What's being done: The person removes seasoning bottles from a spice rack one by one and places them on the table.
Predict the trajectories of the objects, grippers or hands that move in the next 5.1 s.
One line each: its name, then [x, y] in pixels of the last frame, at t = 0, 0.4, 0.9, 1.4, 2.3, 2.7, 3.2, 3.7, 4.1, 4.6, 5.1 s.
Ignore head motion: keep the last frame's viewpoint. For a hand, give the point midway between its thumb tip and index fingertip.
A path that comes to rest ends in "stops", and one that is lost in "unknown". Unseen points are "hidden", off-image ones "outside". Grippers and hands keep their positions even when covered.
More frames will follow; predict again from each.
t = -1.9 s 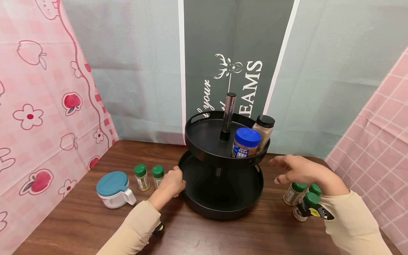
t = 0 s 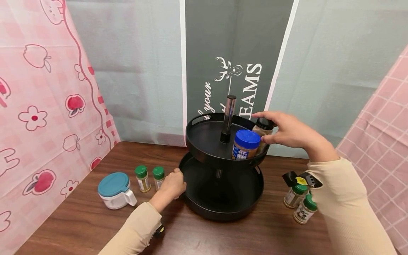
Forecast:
glass spice jar with black lid: [262, 132] [262, 133] [263, 133] [265, 126] [272, 123] [282, 129] [293, 137] [291, 150] [288, 159] [284, 166] [280, 173]
right hand: [262, 128] [262, 131] [263, 130] [266, 119] [274, 113] [285, 119] [298, 128] [298, 143] [296, 153] [289, 160] [286, 169]

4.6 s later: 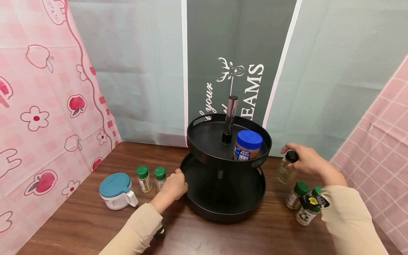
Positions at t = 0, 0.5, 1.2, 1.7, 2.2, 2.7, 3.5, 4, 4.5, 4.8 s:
glass spice jar with black lid: [286, 167] [282, 175] [280, 182] stops
right hand: [291, 161] [288, 170] [288, 177] [287, 179] [286, 178] [287, 172] [280, 161] [274, 149] [265, 142] [252, 140]

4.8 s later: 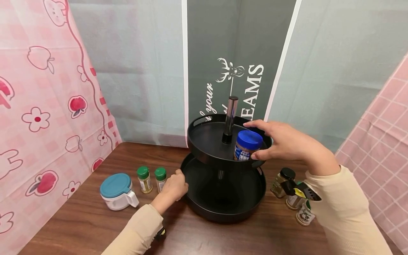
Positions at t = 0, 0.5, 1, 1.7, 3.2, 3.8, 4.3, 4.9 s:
peanut butter jar with blue lid: [247, 147] [245, 146] [243, 148] [245, 146] [269, 141] [287, 159] [286, 172] [286, 186]
right hand: [252, 140] [241, 142] [241, 145] [242, 144] [265, 137] [286, 157] [285, 172] [285, 186]

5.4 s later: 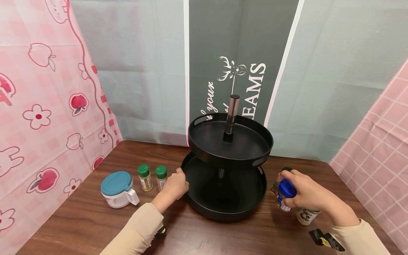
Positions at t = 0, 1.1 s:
peanut butter jar with blue lid: [285, 196] [281, 208]
right hand: [286, 194] [284, 207]

